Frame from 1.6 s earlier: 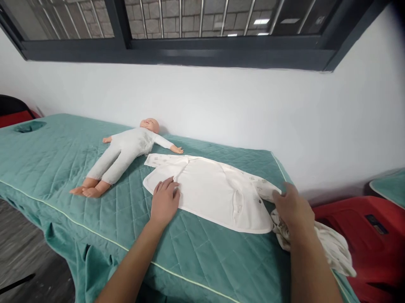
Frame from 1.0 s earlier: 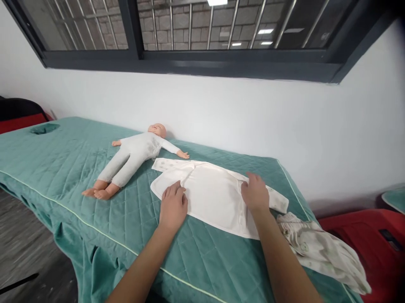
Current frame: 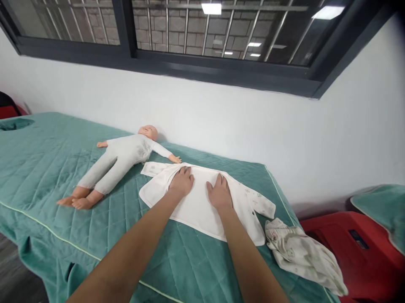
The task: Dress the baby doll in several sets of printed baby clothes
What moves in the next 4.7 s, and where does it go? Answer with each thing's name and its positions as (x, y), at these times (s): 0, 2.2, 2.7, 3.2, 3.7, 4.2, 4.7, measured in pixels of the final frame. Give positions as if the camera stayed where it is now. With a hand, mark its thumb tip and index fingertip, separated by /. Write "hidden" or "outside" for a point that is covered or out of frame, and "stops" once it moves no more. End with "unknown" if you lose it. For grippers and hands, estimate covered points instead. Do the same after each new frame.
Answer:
baby doll with white cloth body: (127, 152) (123, 148) (173, 165) (212, 191) (209, 191) (212, 198) (216, 199)
white printed baby shirt: (199, 199) (169, 193) (169, 193) (169, 193) (175, 199) (180, 198) (183, 199)
left hand: (192, 174)/(190, 166) (113, 145)/(120, 152) (160, 161)/(170, 164) unknown

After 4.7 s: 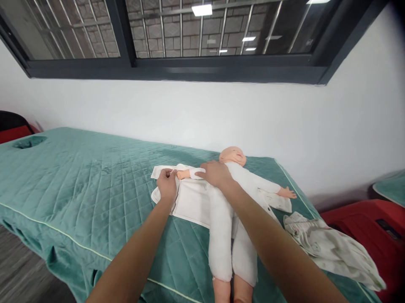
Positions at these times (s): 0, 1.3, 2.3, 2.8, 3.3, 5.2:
baby doll with white cloth body: (229, 198) (221, 192) (215, 197) (214, 197) (214, 199) (203, 190)
white printed baby shirt: (196, 200) (193, 200) (201, 185) (203, 179) (202, 177) (246, 210)
left hand: (175, 171)/(174, 172) (192, 175)/(192, 175) (202, 209)/(207, 203) (206, 188)/(207, 187) (247, 175)/(250, 169) (250, 189)/(249, 188)
right hand: (196, 172)/(202, 171) (245, 184)/(244, 176) (233, 192)/(232, 178) (233, 192)/(232, 177) (233, 193)/(232, 176) (285, 179)/(288, 189)

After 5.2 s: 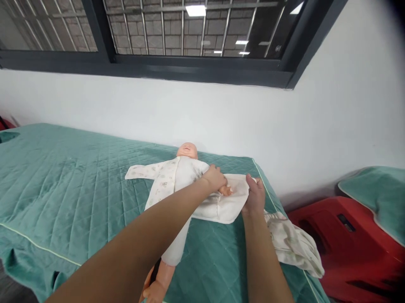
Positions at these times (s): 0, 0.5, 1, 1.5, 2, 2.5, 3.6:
baby doll with white cloth body: (180, 187) (182, 186) (183, 199) (180, 204) (179, 196) stops
white printed baby shirt: (212, 205) (210, 200) (207, 195) (195, 184) (205, 184) (189, 184) (170, 180)
left hand: (222, 185)/(222, 185) (222, 180)/(220, 178) (205, 176)/(206, 172) (199, 187)/(206, 179) (200, 173)/(205, 170) (185, 157)/(187, 155) (144, 210)/(152, 197)

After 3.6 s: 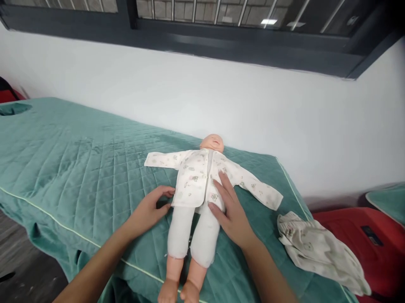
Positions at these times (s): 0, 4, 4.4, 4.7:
white printed baby shirt: (200, 175) (212, 169) stops
left hand: (168, 203)/(177, 191) (159, 146)/(165, 146) unknown
right hand: (210, 204)/(212, 180) (249, 174)/(246, 175) (274, 182)/(274, 177) (281, 182)/(292, 178)

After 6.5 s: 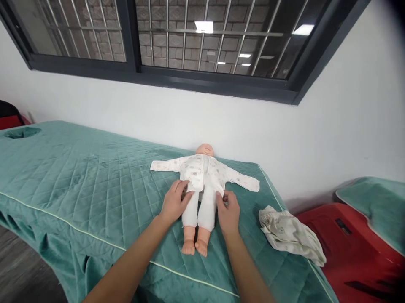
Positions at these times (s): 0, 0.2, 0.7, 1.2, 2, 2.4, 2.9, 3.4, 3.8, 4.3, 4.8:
white printed baby pants: (290, 234) (290, 234) (290, 234) (276, 233) (207, 233) (123, 206) (164, 227) (186, 226) (172, 217) (164, 223) (184, 219)
left hand: (189, 190)/(190, 182) (187, 182)/(186, 184) (157, 176)/(158, 180) (160, 187)/(155, 185) (187, 160)/(189, 163) (163, 129)/(158, 146) (180, 179)/(177, 177) (202, 186)/(204, 190) (187, 174)/(197, 173) (178, 168)/(188, 165) (181, 197)/(190, 183)
right hand: (218, 193)/(218, 195) (224, 191)/(224, 199) (242, 201)/(243, 206) (269, 221)/(271, 222) (224, 177)/(236, 175) (182, 189)/(182, 176) (195, 181)/(195, 178) (208, 162)/(206, 167) (190, 175)/(186, 177) (171, 219)/(170, 204) (206, 167)/(188, 172)

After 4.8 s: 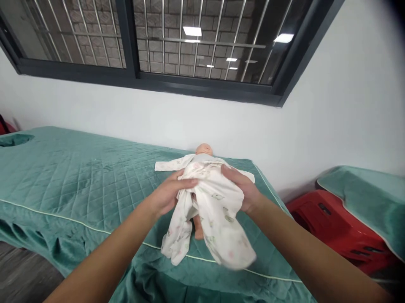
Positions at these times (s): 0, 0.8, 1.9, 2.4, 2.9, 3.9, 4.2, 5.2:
white printed baby pants: (208, 202) (211, 215) (205, 232) (206, 248) (206, 226) (198, 206) stops
left hand: (201, 187)/(203, 177) (219, 212)/(219, 210) (214, 205)/(211, 202) (219, 226)/(217, 221) (218, 205)/(218, 196) (197, 189)/(196, 184) (197, 188)/(196, 184) (193, 188)/(189, 188)
right hand: (220, 162)/(203, 168) (218, 177)/(207, 179) (216, 222)/(207, 217) (219, 226)/(216, 220) (227, 210)/(225, 208) (216, 191)/(218, 183) (200, 188)/(202, 189) (197, 195)/(197, 190)

